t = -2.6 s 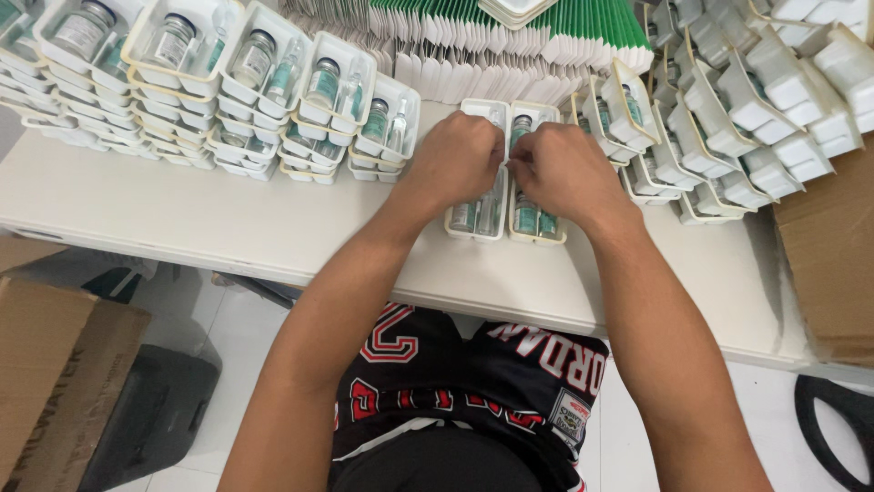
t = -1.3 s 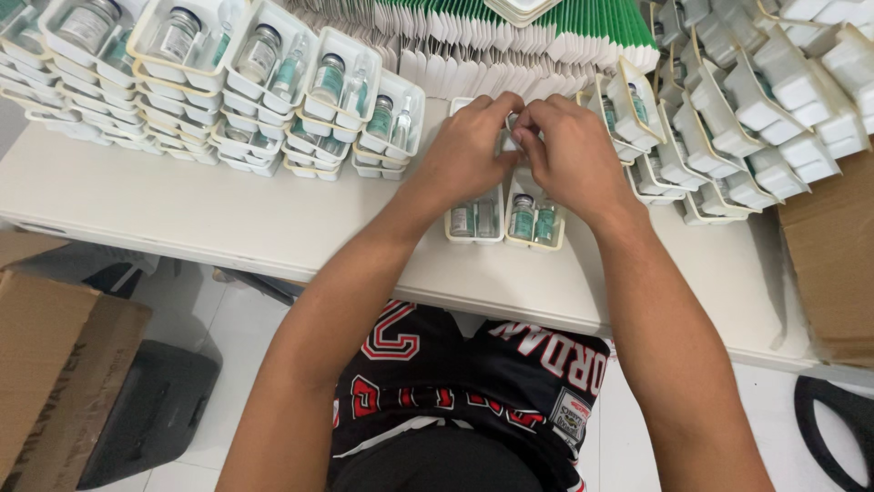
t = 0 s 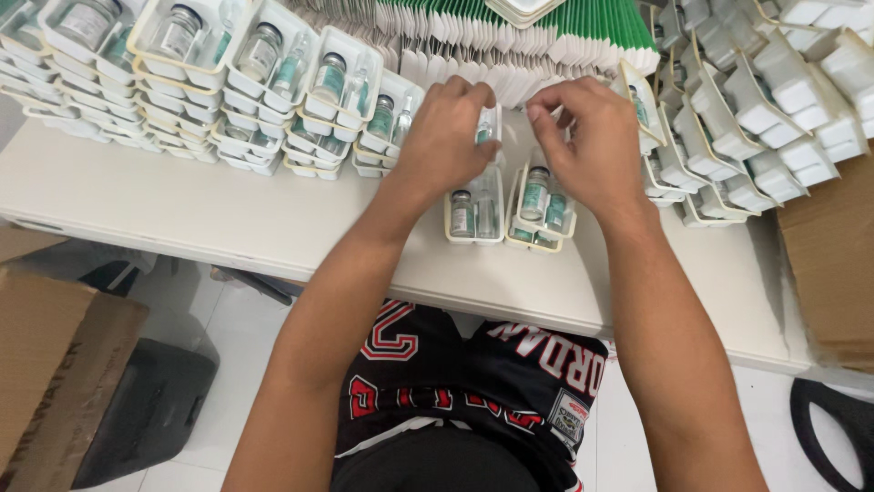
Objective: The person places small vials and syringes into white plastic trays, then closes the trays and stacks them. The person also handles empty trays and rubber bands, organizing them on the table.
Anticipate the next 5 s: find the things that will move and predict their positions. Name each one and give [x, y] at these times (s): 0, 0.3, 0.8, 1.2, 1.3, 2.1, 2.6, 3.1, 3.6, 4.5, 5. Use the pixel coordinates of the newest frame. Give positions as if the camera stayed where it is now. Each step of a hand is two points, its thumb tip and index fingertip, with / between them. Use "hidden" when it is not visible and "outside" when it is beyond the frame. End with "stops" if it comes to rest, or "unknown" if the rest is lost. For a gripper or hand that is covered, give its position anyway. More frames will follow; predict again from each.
white tray with vial and ampoule: [474, 213] [474, 213] [474, 213] [474, 213] [474, 213] [474, 213] [474, 213] [472, 237] [462, 236] [466, 228] [467, 224]
cream-rimmed tray with vial and ampoule: [537, 234] [537, 234] [537, 234] [537, 234] [537, 234] [537, 234] [537, 234] [537, 234] [537, 234] [537, 234] [519, 224]
white tray with teal vial and ampoule: [485, 128] [487, 124] [481, 97] [496, 138] [498, 143] [497, 170] [486, 164] [480, 190] [472, 198] [476, 188] [458, 181]
cream-rimmed tray with teal vial and ampoule: [545, 194] [540, 204] [540, 204] [540, 204] [540, 204] [540, 204] [540, 204] [540, 204] [540, 204] [540, 205] [519, 191]
left hand: [494, 149]/[489, 102] [504, 160]/[498, 112] [501, 137]/[505, 115] [510, 155]/[502, 128] [513, 166]/[499, 138] [502, 148]/[497, 137] [518, 257]/[485, 175] [506, 257]/[455, 153] [487, 252]/[458, 175] [532, 266]/[486, 165] [509, 237]/[452, 158]
right hand: [533, 109]/[535, 104] [514, 142]/[514, 129] [512, 139]/[510, 126] [528, 113]/[529, 106] [524, 123]/[523, 114] [520, 161]/[515, 141] [508, 155]/[505, 137] [500, 153]/[495, 135] [496, 158]/[491, 141] [512, 156]/[509, 155] [500, 136]/[495, 130]

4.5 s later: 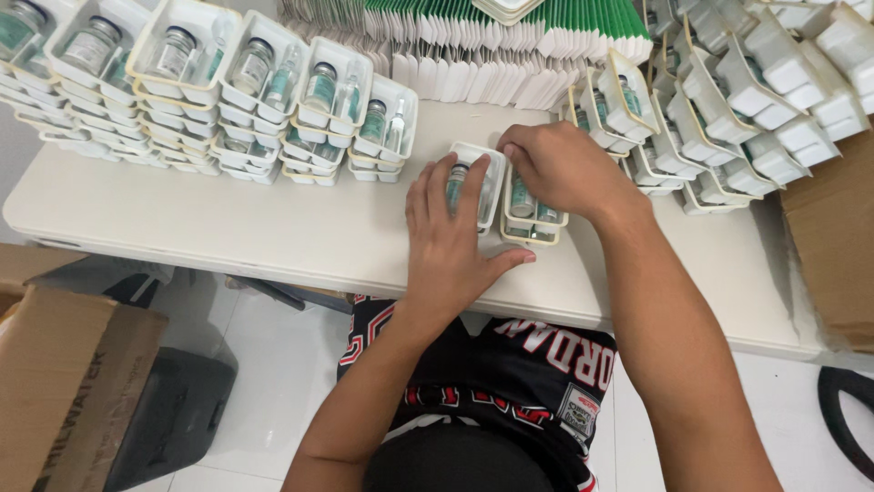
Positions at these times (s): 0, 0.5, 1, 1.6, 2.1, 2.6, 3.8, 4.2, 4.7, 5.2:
cream-rimmed tray with vial and ampoule: [530, 231] [508, 218] [505, 221] [526, 246] stops
white tray with teal vial and ampoule: [472, 184] [455, 179] [452, 179] [449, 176] [453, 172] [465, 178] stops
cream-rimmed tray with teal vial and ampoule: [534, 198] [511, 186] [507, 186] [505, 184] [515, 190] [521, 193] [532, 211] [530, 214] [523, 227] [523, 227]
left hand: [533, 260]/[480, 161] [509, 232]/[446, 155] [478, 220]/[439, 162] [462, 219]/[440, 168] [448, 227]/[451, 182] [445, 216]/[462, 185] [363, 154]/[346, 109] [369, 153]/[347, 108] [358, 153]/[346, 112] [344, 155]/[339, 115]
right hand: [508, 150]/[505, 150] [494, 131]/[490, 125] [490, 146]/[516, 151] [497, 139]/[512, 143] [511, 143]/[515, 148] [510, 149]/[513, 152] [508, 147]/[508, 136] [507, 148]/[507, 136] [477, 160]/[476, 132] [478, 163]/[478, 136]

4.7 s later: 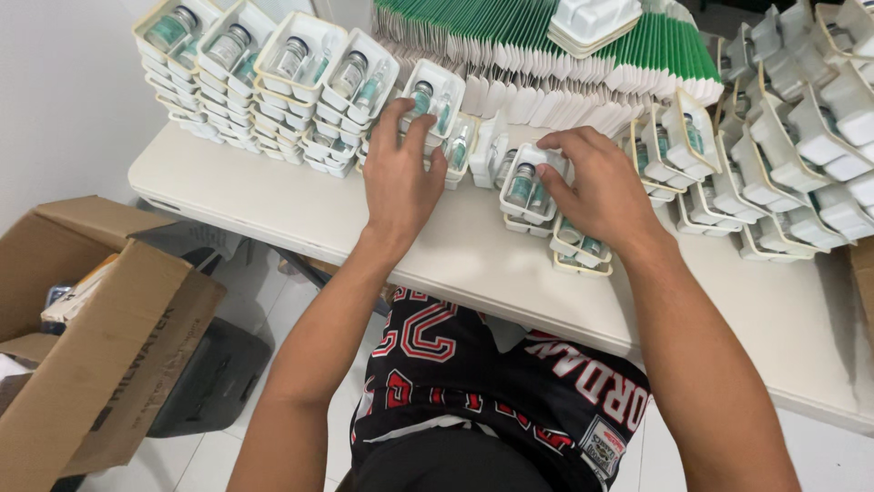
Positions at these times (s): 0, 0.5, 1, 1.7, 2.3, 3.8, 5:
white tray with vial and clear ampoule: [492, 150] [492, 150] [492, 150] [492, 150] [478, 145] [450, 126] [467, 135]
left hand: [433, 154]/[430, 117] [421, 154]/[424, 118] [430, 148]/[423, 119] [442, 149]/[429, 125] [438, 150]/[426, 126] [428, 140]/[421, 111] [412, 149]/[423, 122]
right hand: [542, 172]/[545, 147] [542, 176]/[545, 150] [542, 174]/[543, 151] [507, 195]/[526, 171] [507, 174]/[519, 126] [450, 154]/[455, 143] [536, 161]/[544, 138]

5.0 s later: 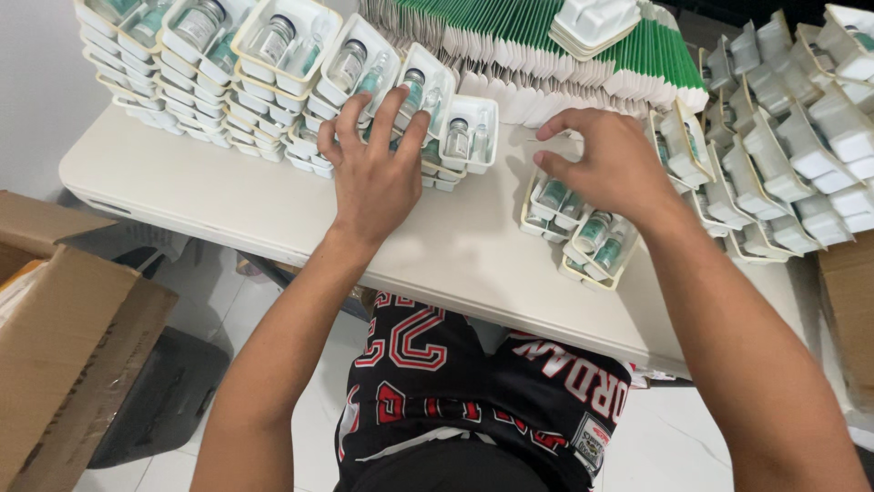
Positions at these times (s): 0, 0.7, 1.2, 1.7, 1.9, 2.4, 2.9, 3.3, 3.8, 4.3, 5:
white tray with vial and ampoule: [544, 225] [544, 225] [544, 225] [544, 225] [544, 225] [571, 217] [557, 216] hidden hidden hidden [568, 184]
white tray with teal vial and ampoule: [557, 197] [557, 197] [557, 197] [557, 197] [557, 197] [639, 176] [598, 173] [585, 149] [570, 141] stops
cream-rimmed tray with teal vial and ampoule: [601, 241] [601, 241] [601, 241] [601, 241] [601, 241] [601, 241] [628, 207] [617, 199] [614, 179] [614, 172] [623, 135]
white tray with teal vial and teal ampoule: [422, 90] [430, 92] [439, 106] [444, 99] stops
left hand: [406, 146]/[420, 118] [409, 147]/[425, 116] [411, 148]/[429, 111] [464, 167]/[473, 140] [555, 267]/[593, 166] [594, 250]/[624, 185] [568, 236]/[597, 174] [559, 195]/[586, 153] [553, 174]/[570, 150] [557, 187]/[575, 144] [562, 197]/[576, 114]
right hand: [538, 164]/[545, 139] [482, 180]/[487, 143] [488, 184]/[489, 122] [581, 180]/[579, 137] [630, 140]/[626, 129] [748, 131]/[741, 132] [593, 260]/[623, 222] [585, 244]/[597, 220] [595, 219]/[603, 204] [601, 209]/[607, 192] [605, 168]/[614, 156]

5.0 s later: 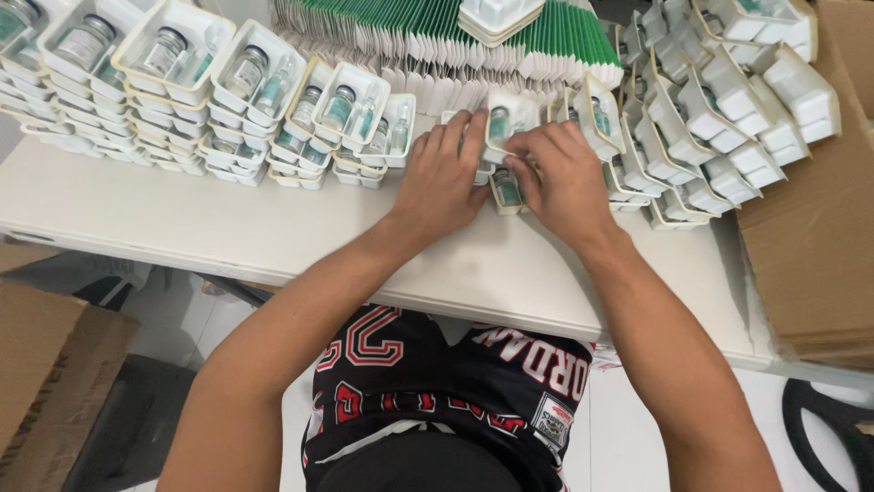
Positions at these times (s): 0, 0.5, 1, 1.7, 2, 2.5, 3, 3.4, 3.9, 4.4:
white tray with vial and ampoule: [482, 178] hidden hidden [475, 169] [475, 169] [475, 169] [486, 175] [528, 167] [524, 181] [518, 173]
cream-rimmed tray with vial and ampoule: [511, 190] [511, 190] [513, 180] [498, 132] [471, 111] [471, 108] [498, 107] [559, 86] [556, 93] [541, 99]
white tray with teal vial and ampoule: [462, 137] [475, 159] [475, 159] [475, 159] [475, 159] [475, 159] [489, 159] [534, 149] [531, 161] [523, 160]
cream-rimmed tray with teal vial and ampoule: [511, 126] [475, 132] [469, 127] [471, 133] [469, 140] [469, 140] [488, 142] [539, 132] [537, 139] [529, 141]
nested stack of empty white trays: [500, 15] [500, 15] [500, 15] [500, 15] [500, 15] [500, 15] [500, 15] [500, 15] [500, 15] outside
left hand: [484, 192]/[479, 109] [485, 189]/[478, 123] [486, 186]/[483, 133] [488, 185]/[461, 115] [484, 183]/[450, 95] [486, 182]/[462, 89] [493, 183]/[479, 94] [541, 178]/[536, 85] [549, 177]/[541, 96] [541, 22]/outside
right hand: [511, 159]/[515, 147] [511, 154]/[520, 141] [524, 219]/[518, 199] [532, 133]/[535, 113] [483, 136]/[482, 123] [483, 150]/[484, 124] [510, 152]/[498, 120] [555, 135]/[549, 110] [564, 96]/[561, 88] [610, 66]/[616, 52]

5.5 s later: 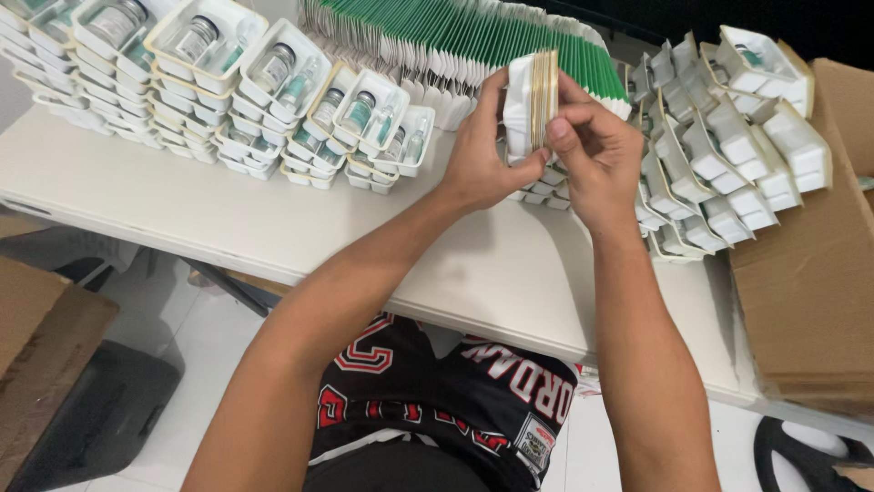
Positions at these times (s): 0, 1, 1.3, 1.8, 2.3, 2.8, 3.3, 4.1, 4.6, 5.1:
nested stack of empty white trays: [531, 104] [517, 120] [517, 121] [502, 122] [462, 86] [493, 107] [515, 137] [521, 138] [530, 137] [533, 135]
single empty white tray: hidden hidden hidden [657, 121] [501, 211] [490, 222] stops
left hand: [541, 155]/[517, 66] [540, 133]/[526, 76] [544, 132]/[528, 78] [500, 104]/[506, 65] [404, 52]/[453, 41] [490, 81]/[499, 60] [536, 136]/[546, 111] [541, 159]/[539, 111] [544, 144]/[544, 115] [538, 146]/[534, 108]
right hand: [557, 122]/[548, 119] [535, 147]/[537, 140] [541, 143]/[545, 143] [675, 140]/[665, 132] [512, 208]/[508, 202] [551, 130]/[567, 145] [531, 147]/[533, 142] [539, 148]/[543, 143] [549, 151]/[551, 163] [554, 157]/[558, 168]

